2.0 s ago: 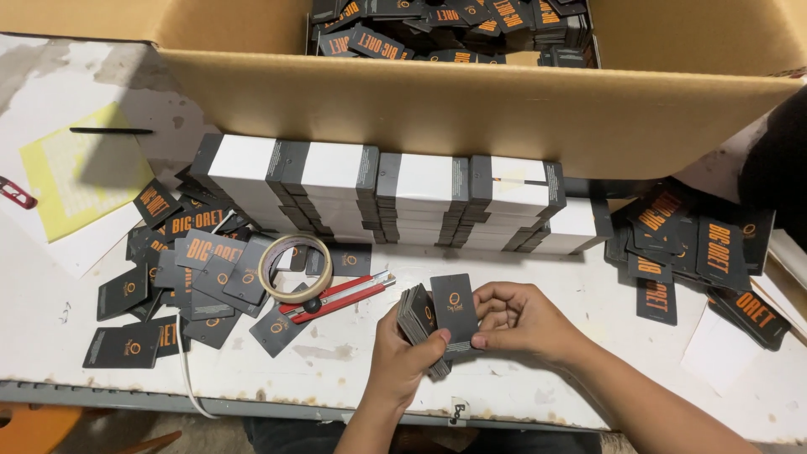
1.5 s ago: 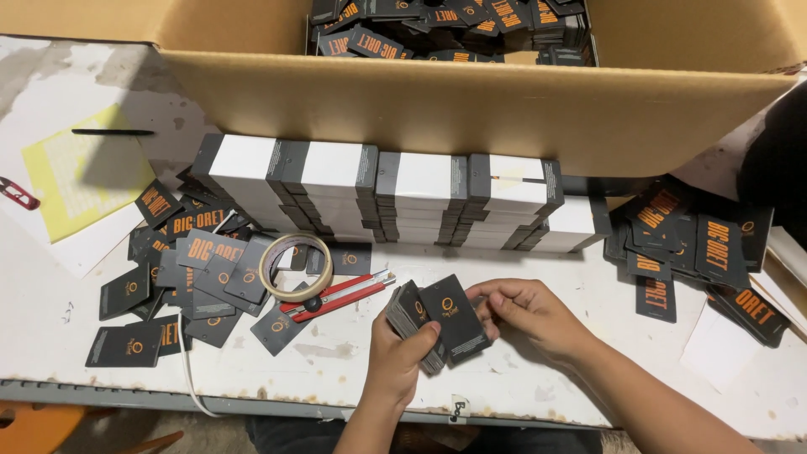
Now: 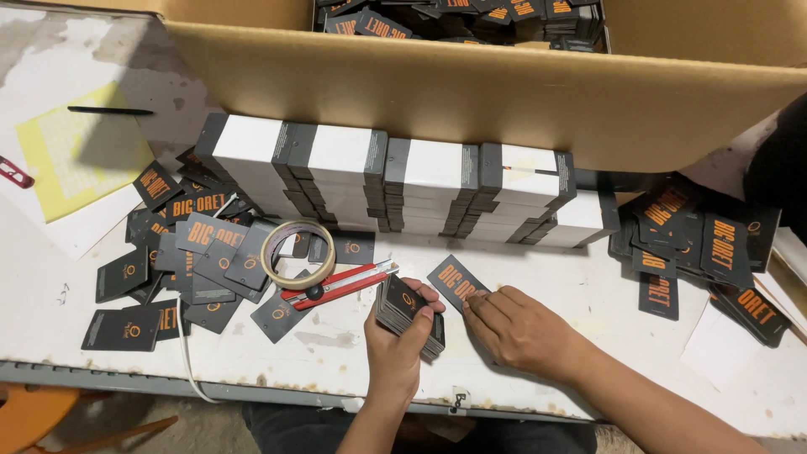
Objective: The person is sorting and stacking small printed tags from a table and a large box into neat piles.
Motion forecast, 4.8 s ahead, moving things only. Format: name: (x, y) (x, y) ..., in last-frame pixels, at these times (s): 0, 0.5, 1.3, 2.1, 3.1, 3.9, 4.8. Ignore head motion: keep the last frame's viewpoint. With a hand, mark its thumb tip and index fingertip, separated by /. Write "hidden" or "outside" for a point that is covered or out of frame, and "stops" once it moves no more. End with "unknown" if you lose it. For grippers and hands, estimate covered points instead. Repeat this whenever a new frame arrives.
stack of black printed tags: (410, 315) (419, 318) (422, 315) (414, 313) (436, 326) (456, 328) (424, 291)
black tag with orange print: (458, 282) (463, 314) (462, 327) (452, 300) (450, 314) hidden hidden
left hand: (429, 308)/(421, 290) (444, 312)/(439, 297) (447, 314)/(439, 296) (445, 311)/(437, 277) (462, 325)/(462, 295) (491, 327)/(484, 304) (439, 308)/(444, 302)
right hand: (479, 319)/(463, 306) (471, 355)/(468, 332) (465, 360)/(470, 347) (479, 309)/(469, 273) (459, 377)/(463, 318) (456, 392)/(466, 274) (284, 278)/(300, 218)

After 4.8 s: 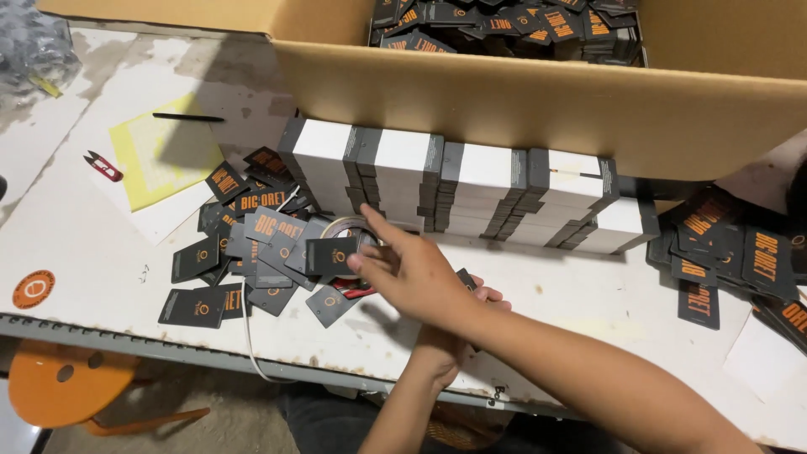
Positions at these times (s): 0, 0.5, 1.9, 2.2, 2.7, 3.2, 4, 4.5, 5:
stack of black printed tags: (468, 288) (483, 322) (497, 319) (500, 324) (504, 328) (507, 335) (543, 324) (546, 322) (543, 362)
left hand: (483, 303)/(486, 299) (510, 313)/(503, 304) (516, 338)/(517, 307) (517, 342)/(520, 310) (509, 343)/(515, 315) (507, 345)/(522, 323) (481, 295)/(513, 308) (500, 302)/(522, 314) (560, 384)/(571, 360)
right hand: (354, 261)/(366, 211) (493, 349)/(466, 277) (521, 377)/(493, 269) (517, 380)/(491, 277) (518, 384)/(497, 279) (533, 336)/(492, 280) (625, 354)/(530, 318) (587, 285)/(551, 317) (552, 303)/(537, 334)

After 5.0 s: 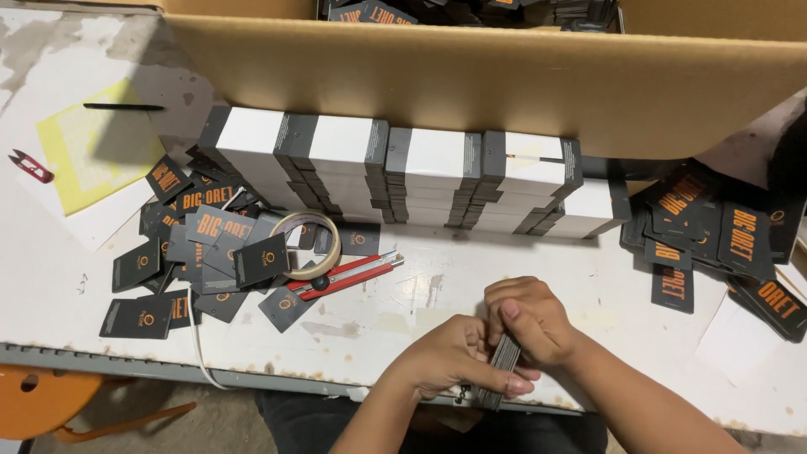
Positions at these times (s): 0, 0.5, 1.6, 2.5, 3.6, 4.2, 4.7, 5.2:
stack of black printed tags: (499, 368) (468, 309) (460, 328) (449, 319) (448, 320) (443, 318) (453, 332) (458, 338)
black tag with orange print: hidden hidden hidden hidden (471, 309) (474, 305) (493, 341) (475, 329)
left hand: (518, 391)/(532, 362) (492, 320)/(490, 298) (475, 322)/(476, 292) (471, 330)/(477, 306) (475, 336)/(480, 303) (469, 327)/(467, 293) (474, 345)/(485, 314) (475, 356)/(472, 331)
right hand: (505, 307)/(494, 338) (456, 356)/(450, 261) (458, 373)/(473, 255) (702, 245)/(670, 256) (496, 330)/(490, 303) (500, 333)/(501, 300) (506, 308)/(499, 296) (478, 287)/(480, 296)

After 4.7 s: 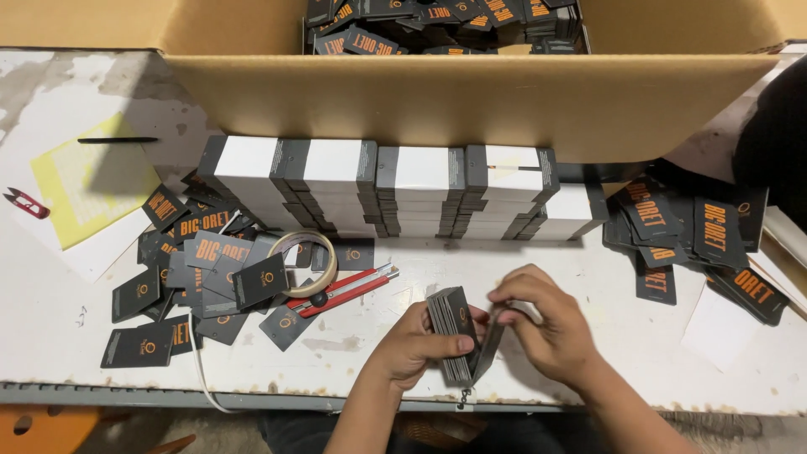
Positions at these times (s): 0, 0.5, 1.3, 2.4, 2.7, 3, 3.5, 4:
black tag with orange print: (489, 340) (472, 331) hidden hidden hidden hidden hidden hidden
black tag with orange print: hidden hidden hidden (523, 321) (467, 314) (464, 323) stops
left hand: (472, 346)/(481, 316) (474, 357)/(469, 333) (473, 346)/(483, 319) (476, 346)/(482, 316) (472, 341)/(472, 310) stops
right hand: (500, 308)/(492, 297) (472, 290)/(474, 298) (453, 376)/(443, 289) (556, 342)/(558, 309) (497, 347)/(480, 327) (481, 364)/(477, 334) (475, 364)/(472, 343) (640, 266)/(653, 226)

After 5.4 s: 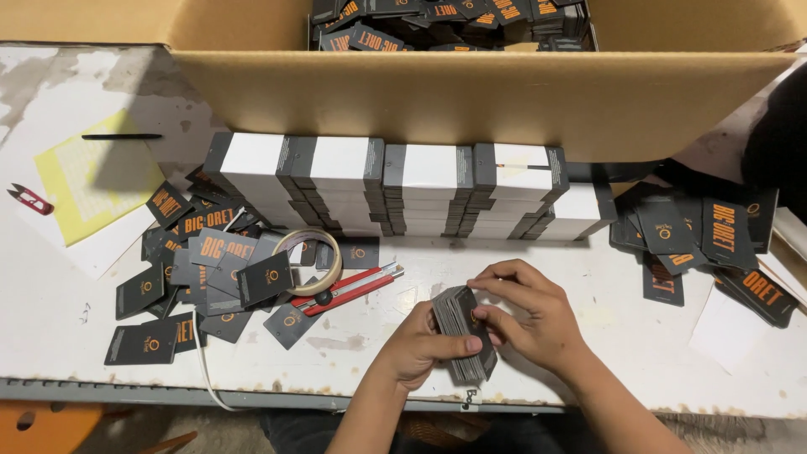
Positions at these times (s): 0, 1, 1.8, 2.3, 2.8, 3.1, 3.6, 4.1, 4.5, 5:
black tag with orange print: (663, 227) hidden (523, 341) (485, 339) (472, 320) hidden hidden hidden hidden hidden
left hand: (483, 347)/(487, 325) (487, 352)/(492, 322) (476, 342)/(485, 316) (485, 357)/(497, 323) (478, 337)/(482, 306) (482, 346)/(489, 316) (481, 349)/(486, 326) stops
right hand: (478, 306)/(471, 284) (613, 249)/(630, 244) (569, 382)/(555, 322) (494, 309)/(486, 295) (481, 353)/(477, 320) (489, 388)/(479, 323) (482, 395)/(475, 320) (660, 254)/(666, 239) (670, 270)/(710, 238) (681, 265)/(703, 241)

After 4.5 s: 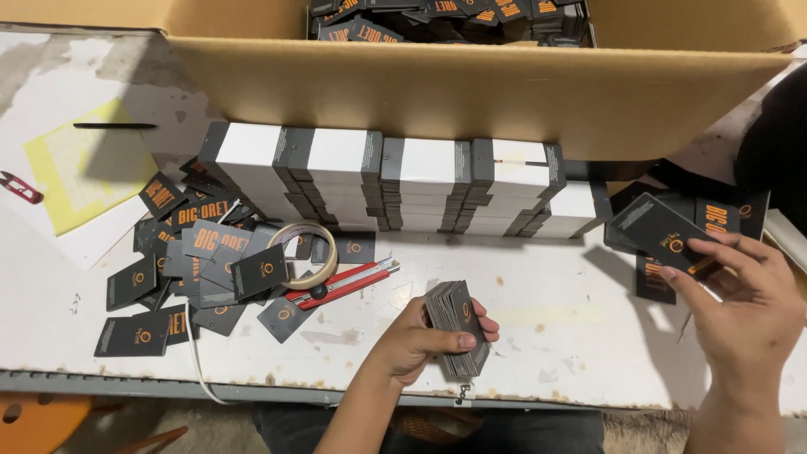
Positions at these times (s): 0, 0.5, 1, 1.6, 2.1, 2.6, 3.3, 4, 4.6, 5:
stack of black printed tags: (456, 329) (457, 328) (454, 335) (457, 328) (455, 331) (456, 328) (441, 326) (461, 316) (474, 334) (472, 334)
black tag with orange print: (659, 235) (656, 236) (490, 336) (473, 318) hidden hidden hidden hidden hidden hidden
black tag with orange print: hidden (583, 270) (583, 270) (583, 270) (583, 270) (578, 271) (483, 300) (474, 299) hidden hidden
left hand: (474, 344)/(479, 316) (475, 344)/(481, 319) (472, 349)/(479, 318) (472, 340)/(479, 309) (473, 346)/(482, 315) (475, 344)/(482, 314) (457, 333)/(469, 288) (481, 323)/(486, 305) (419, 298)/(493, 291) (409, 264)/(479, 305)
right hand: (662, 269)/(703, 237) (674, 263)/(696, 240) (498, 308)/(487, 295) (477, 325)/(469, 300) (473, 387)/(465, 317) (596, 280)/(593, 252) (493, 301)/(493, 300) (500, 357)/(457, 266) (455, 382)/(461, 272) (456, 377)/(454, 268)

